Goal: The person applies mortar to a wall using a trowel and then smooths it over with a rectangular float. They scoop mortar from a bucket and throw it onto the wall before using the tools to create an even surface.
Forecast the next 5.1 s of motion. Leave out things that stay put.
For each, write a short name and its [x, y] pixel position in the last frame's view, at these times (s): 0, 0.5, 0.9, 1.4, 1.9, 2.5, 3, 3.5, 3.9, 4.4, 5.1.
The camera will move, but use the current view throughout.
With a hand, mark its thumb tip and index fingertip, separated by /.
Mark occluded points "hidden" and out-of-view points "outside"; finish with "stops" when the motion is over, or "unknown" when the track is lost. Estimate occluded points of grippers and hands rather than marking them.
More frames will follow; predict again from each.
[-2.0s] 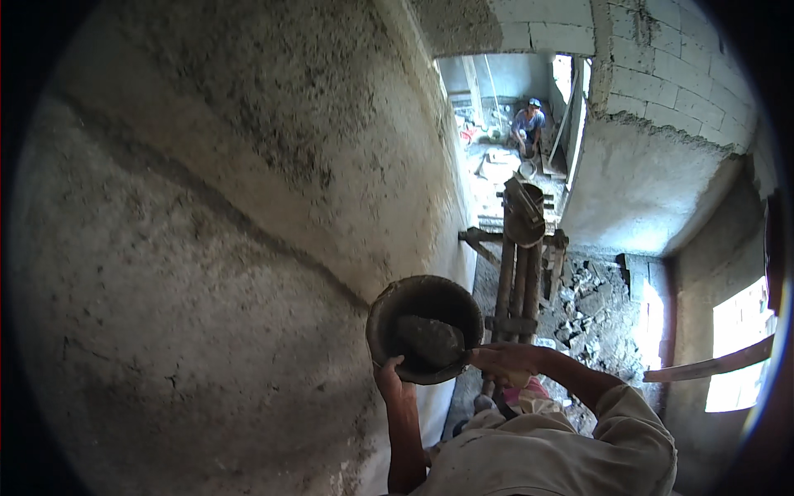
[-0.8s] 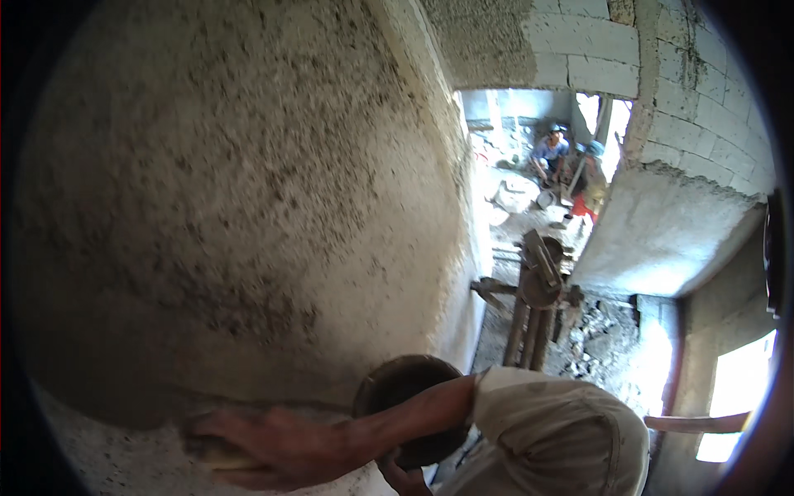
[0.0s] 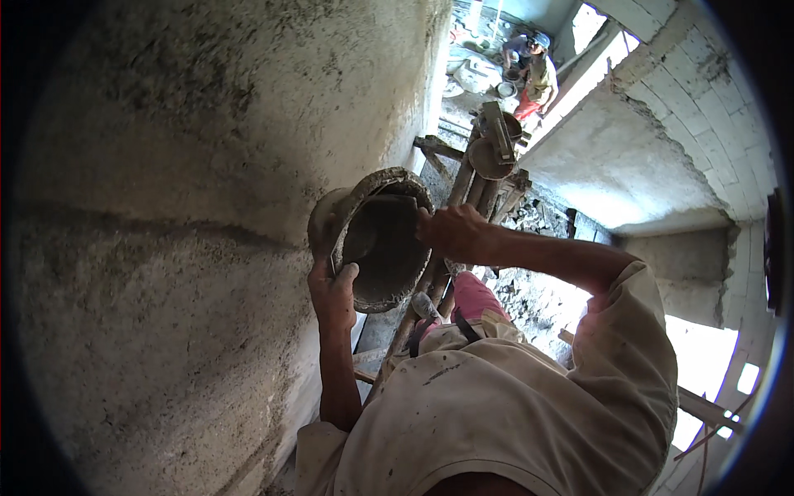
black mortar bucket: [375, 239] [409, 241] [388, 224] [368, 249] [382, 215] [384, 235] [381, 238] [382, 222] [411, 176] [446, 157] [422, 169]
wooden-handled trowel: [391, 226] [426, 256] [403, 251] [620, 36] outside [484, 177] [559, 266] [543, 205] [575, 190] [574, 204] [567, 188]
left hand: [356, 269]/[345, 234] [379, 267]/[369, 214] [351, 254]/[335, 224] [345, 282]/[339, 269] [361, 257]/[341, 250] [368, 274]/[359, 264] [363, 268]/[351, 261] [376, 236]/[358, 224] [395, 189]/[375, 179] [426, 148]/[413, 151] [415, 181]/[388, 170]
right hand: [429, 240]/[431, 225] [450, 256]/[446, 271] [442, 261]/[431, 277] [617, 82]/[596, 78] outside [471, 197]/[473, 192] [544, 264]/[545, 269] [528, 221]/[531, 221] [557, 191]/[562, 196] [547, 209]/[553, 205] [548, 192]/[551, 191]

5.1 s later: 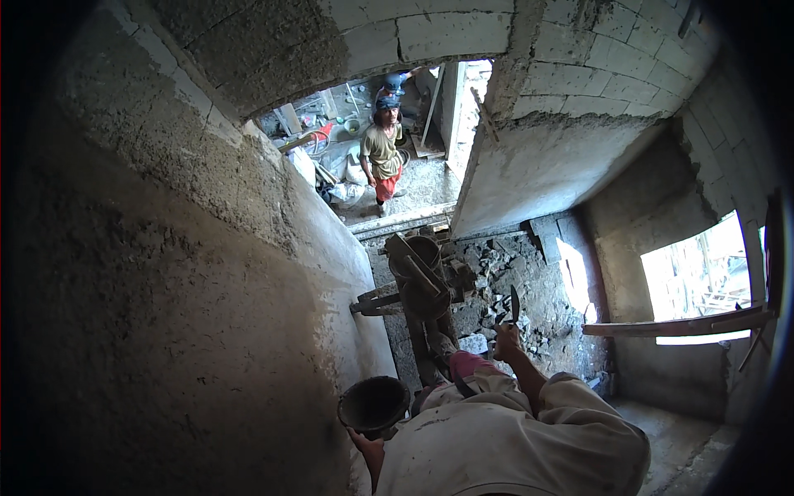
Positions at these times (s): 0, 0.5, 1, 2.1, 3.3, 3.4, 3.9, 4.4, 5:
left hand: [376, 425]/[351, 421] [381, 434]/[355, 433] [382, 437]/[355, 433] [386, 437]/[362, 431] [378, 436]/[363, 433] [379, 437]/[364, 434] [385, 441]/[363, 436] [389, 437]/[362, 431] [385, 433]/[356, 422]
right hand: [496, 332]/[500, 325] [499, 332]/[505, 331] [496, 330]/[502, 331] [494, 343]/[497, 334] [494, 356]/[494, 341] [493, 355]/[494, 341] [494, 358]/[494, 343] [493, 349]/[497, 340] [496, 341]/[503, 340]

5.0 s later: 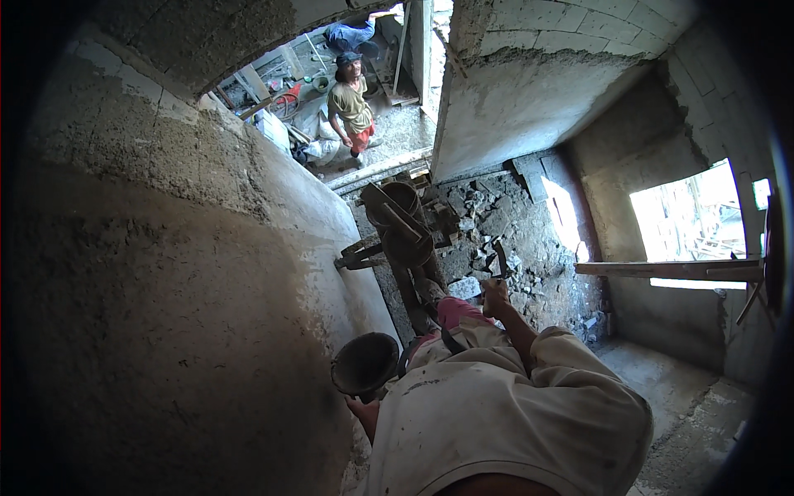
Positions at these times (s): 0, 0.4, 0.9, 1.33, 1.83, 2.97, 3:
left hand: [377, 392]/[347, 385] [355, 379]/[345, 378] [371, 390]/[342, 384] [376, 394]/[344, 390] [375, 389]/[344, 384] [375, 398]/[345, 396] [375, 398]/[345, 395]

